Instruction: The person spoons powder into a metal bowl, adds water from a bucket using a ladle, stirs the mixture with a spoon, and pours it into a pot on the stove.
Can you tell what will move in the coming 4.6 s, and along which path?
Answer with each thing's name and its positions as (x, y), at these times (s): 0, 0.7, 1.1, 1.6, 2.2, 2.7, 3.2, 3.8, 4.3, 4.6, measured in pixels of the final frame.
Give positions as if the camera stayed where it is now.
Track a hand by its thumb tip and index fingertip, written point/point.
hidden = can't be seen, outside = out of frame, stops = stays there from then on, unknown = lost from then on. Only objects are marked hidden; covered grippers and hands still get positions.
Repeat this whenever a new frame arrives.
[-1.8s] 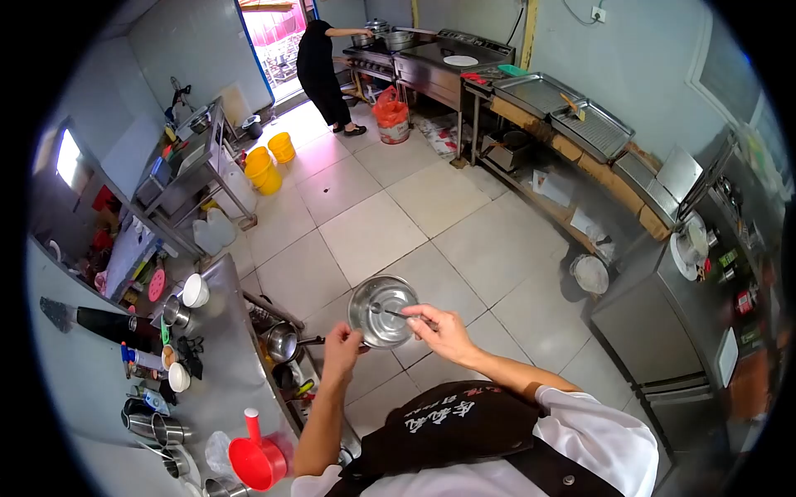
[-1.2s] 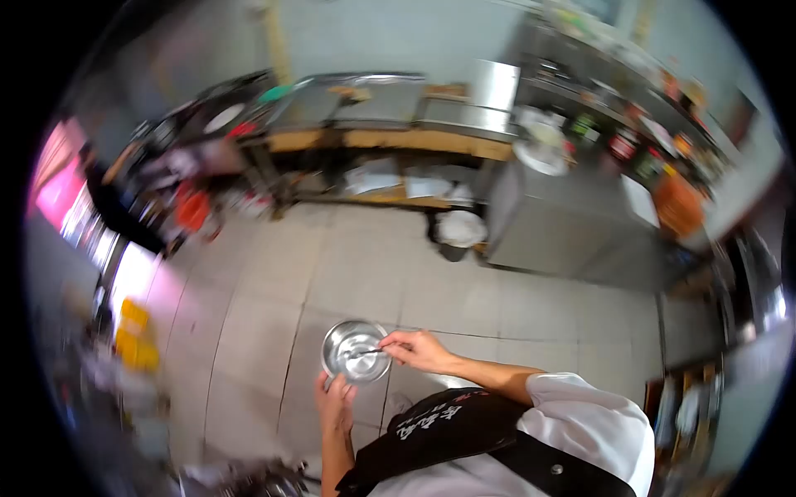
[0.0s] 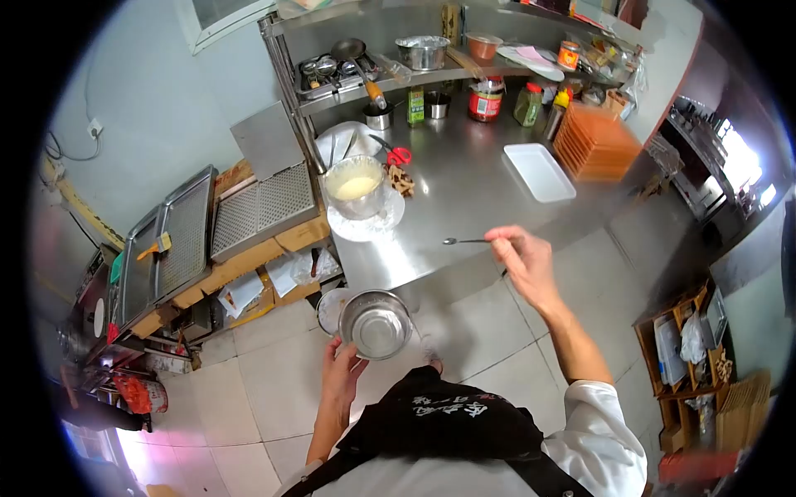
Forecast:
small steel bowl: (374, 326) (393, 201) (397, 240) (412, 225) (411, 233) (421, 222) (421, 217) (415, 212) (437, 183) (442, 176)
small metal spoon: (473, 241) hidden hidden hidden hidden (511, 192) (500, 193) (514, 170) (525, 134) (517, 162)
steel pot of white powder: (422, 52) (422, 52) (417, 62) (416, 54) (456, 162) stops
long powder-coated spoon: hidden hidden hidden hidden (467, 155) (465, 181) (474, 181) (476, 176) (475, 132) (466, 165)
left hand: (353, 345)/(343, 338) (377, 218)/(363, 223) (399, 256)/(385, 272) (411, 248)/(391, 260) (407, 249)/(393, 259) (412, 234)/(400, 243) (413, 228)/(401, 238) (408, 223)/(392, 232) (423, 190)/(408, 198) (427, 184)/(414, 191)
right hand: (495, 241)/(492, 241) (455, 47)/(460, 52) (432, 37)/(438, 46) (435, 51)/(432, 51) (480, 159)/(481, 166) (486, 170)/(482, 172) (497, 193)/(483, 184) (494, 151)/(487, 165) (511, 106)/(502, 121) (503, 181)/(494, 171)

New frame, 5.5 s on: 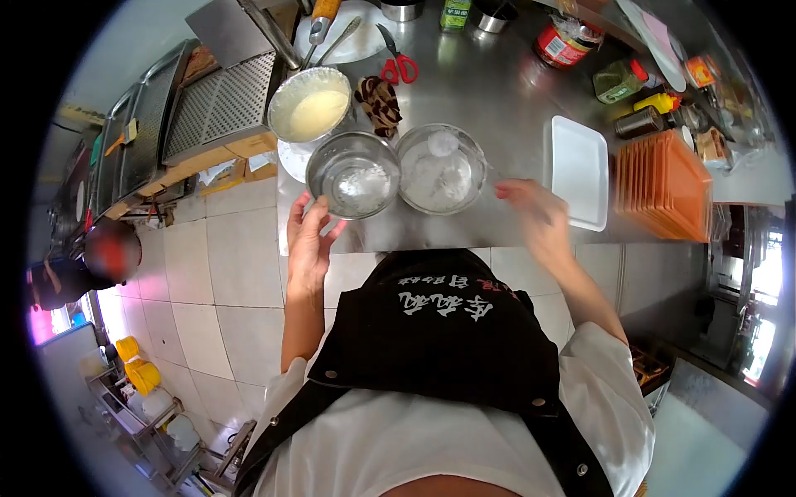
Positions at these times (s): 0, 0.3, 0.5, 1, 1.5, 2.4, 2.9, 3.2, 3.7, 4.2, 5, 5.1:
small steel bowl: (353, 175) (343, 187) (343, 188) (355, 179) (390, 162) (352, 178) (355, 175) (383, 165) (382, 161) (349, 200) (269, 377) (264, 398)
small metal spoon: (476, 224) (466, 219) (479, 214) (546, 196) (533, 209) (488, 216) (545, 189) (544, 190) (542, 192) hidden hidden hidden
long powder-coated spoon: (476, 164) (444, 182) (447, 193) (476, 158) (443, 188) (449, 196) (472, 156) (433, 173) (443, 179) (457, 192) (474, 208) (464, 215)
left hand: (325, 201)/(313, 193) (315, 213)/(305, 206) (316, 214)/(306, 208) (326, 198)/(312, 190) (358, 177)/(344, 165) (323, 201)/(311, 193) (325, 196)/(311, 188) (350, 184)/(337, 173) (351, 181)/(335, 172) (333, 234)/(315, 228) (276, 405)/(271, 393) (273, 423)/(268, 412)
right hand: (513, 197)/(504, 188) (459, 213)/(444, 198) (464, 209)/(454, 204) (536, 144)/(515, 158) (471, 256)/(468, 236) (468, 212)/(466, 211) (530, 137)/(511, 153) (487, 222)/(479, 203) (483, 246)/(478, 224) (524, 152)/(509, 163) (508, 200)/(521, 185) (522, 216)/(538, 205)

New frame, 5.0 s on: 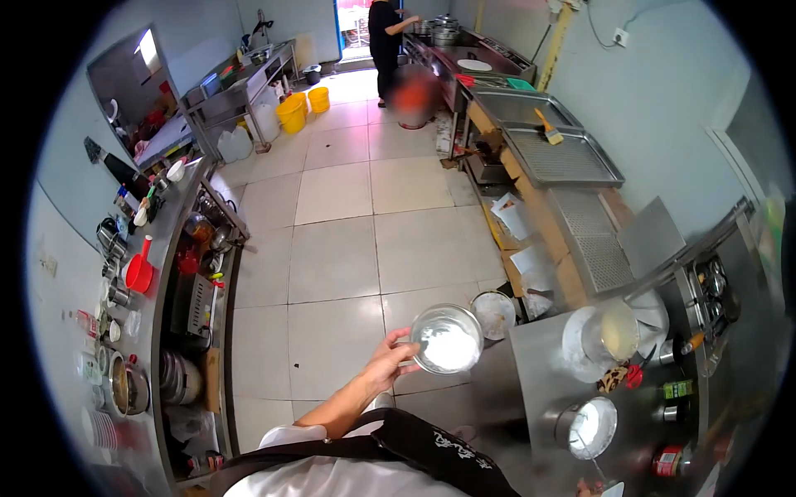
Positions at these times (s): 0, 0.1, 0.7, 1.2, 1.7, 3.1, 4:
small steel bowl: (445, 339) (407, 325) (335, 256) (309, 180) (305, 115) (299, 48) (322, 36)
small metal spoon: hidden hidden hidden hidden hidden (299, 56) (319, 41)
left hand: (417, 346)/(410, 332) (378, 333)/(374, 320) (309, 262)/(310, 256) (292, 188)/(290, 194) (294, 120)/(297, 127) (293, 48)/(295, 53) (315, 36)/(318, 40)
right hand: (600, 477)/(609, 479) (603, 487)/(613, 490) (372, 247)/(370, 244) (327, 165)/(326, 167) (317, 102)/(316, 106) (298, 37)/(293, 37) (313, 12)/(307, 11)

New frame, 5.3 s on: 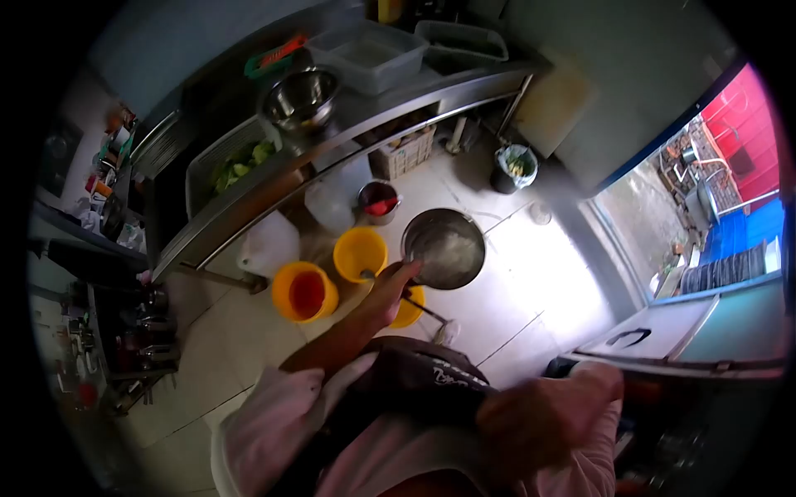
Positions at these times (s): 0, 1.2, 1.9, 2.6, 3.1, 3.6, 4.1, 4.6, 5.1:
small steel bowl: (443, 248) (348, 226) (406, 285) (403, 325) (394, 325) (409, 324) (380, 326) (320, 325) (298, 319)
small metal spoon: (410, 299) (397, 243) (444, 252) (419, 287) (395, 295) (408, 292) (387, 295) (354, 308) (348, 310)
red plastic water ladle: (307, 293) (307, 293) (307, 293) (307, 293) (302, 297) (305, 299) (302, 281) (274, 273) (240, 290)
left hand: (413, 262)/(417, 264) (357, 242)/(364, 239) (428, 285)/(425, 283) (421, 318)/(417, 316) (400, 321)/(402, 322) (412, 321)/(420, 323) (389, 321)/(393, 328) (337, 326)/(337, 326) (313, 322)/(321, 321)
right hand: (532, 489)/(510, 482) (455, 186)/(447, 188) (410, 205)/(412, 207) (315, 271)/(319, 273) (314, 301)/(313, 297) (309, 299)/(310, 298) (312, 270)/(308, 267) (305, 241)/(296, 241) (285, 218)/(263, 219)

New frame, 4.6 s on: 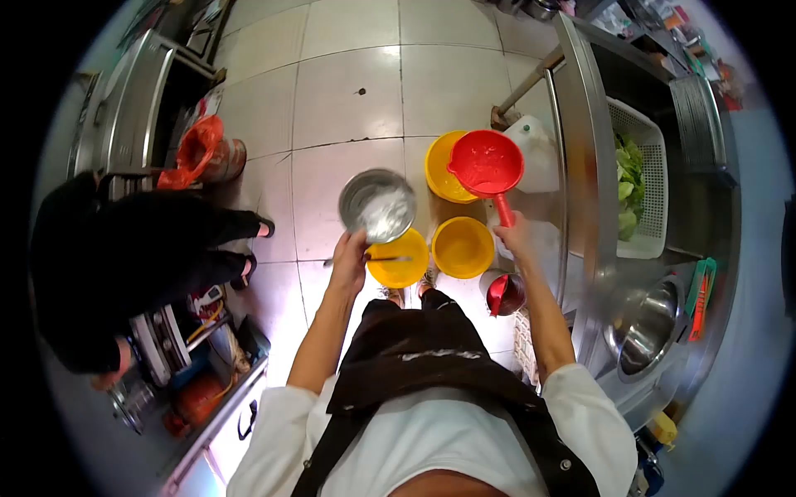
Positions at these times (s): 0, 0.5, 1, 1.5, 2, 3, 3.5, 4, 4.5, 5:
small steel bowl: (377, 206) (380, 201) (365, 203) (367, 198) (379, 194) (315, 310) (255, 402) (238, 455) (211, 448) (174, 418)
small metal spoon: (373, 260) (363, 268) (348, 272) (350, 267) (363, 265) (335, 360) (291, 427) (267, 453) (201, 472) (165, 428)
red plastic water ladle: (486, 164) (466, 128) (456, 117) (459, 111) (485, 116) (458, 176) (456, 168) stops
left hand: (362, 229)/(366, 225) (366, 222)/(367, 225) (347, 228)/(353, 229) (349, 221)/(355, 223) (358, 223)/(371, 214) (312, 342)/(312, 331) (266, 428)/(266, 408) (252, 472)/(252, 456) (221, 467)/(222, 450) (182, 438)/(187, 421)
right hand: (496, 229)/(504, 216) (510, 289)/(532, 255) (493, 286)/(517, 250) (499, 281)/(522, 244) (514, 259)/(525, 237) (468, 185)/(467, 190) (309, 425)/(297, 412) (269, 456)/(266, 450) (197, 469)/(196, 470) (160, 423)/(159, 423)

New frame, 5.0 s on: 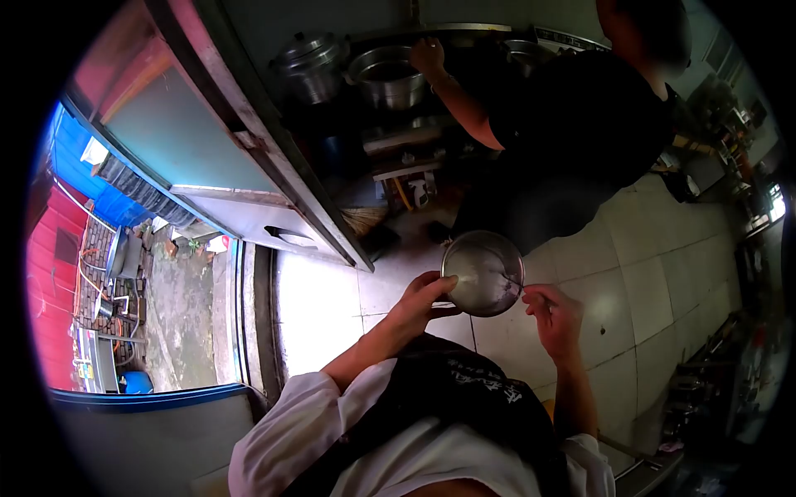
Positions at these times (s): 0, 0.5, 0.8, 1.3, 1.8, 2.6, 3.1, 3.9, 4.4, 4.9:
small steel bowl: (481, 273) (481, 238) (464, 212) (464, 216) (481, 216) (501, 231) (501, 231) (496, 230) (495, 226) (504, 233)
small metal spoon: (512, 287) (505, 245) (499, 222) (496, 231) (508, 207) (539, 239) (504, 250) (530, 225) (501, 245) (528, 268)
left hand: (451, 280)/(452, 277) (458, 237)/(456, 241) (434, 215)/(436, 217) (436, 217)/(438, 215) (453, 214)/(453, 215) (477, 228)/(475, 223) (476, 226)/(476, 220) (469, 225)/(469, 221) (469, 222)/(467, 216) (478, 229)/(477, 227)
right hand: (532, 292)/(531, 289) (505, 234)/(500, 230) (516, 218)/(513, 222) (520, 221)/(504, 233) (522, 210)/(518, 211) (551, 245)/(544, 244) (520, 256)/(515, 257) (540, 234)/(541, 236) (515, 247)/(510, 250) (535, 276)/(533, 275)

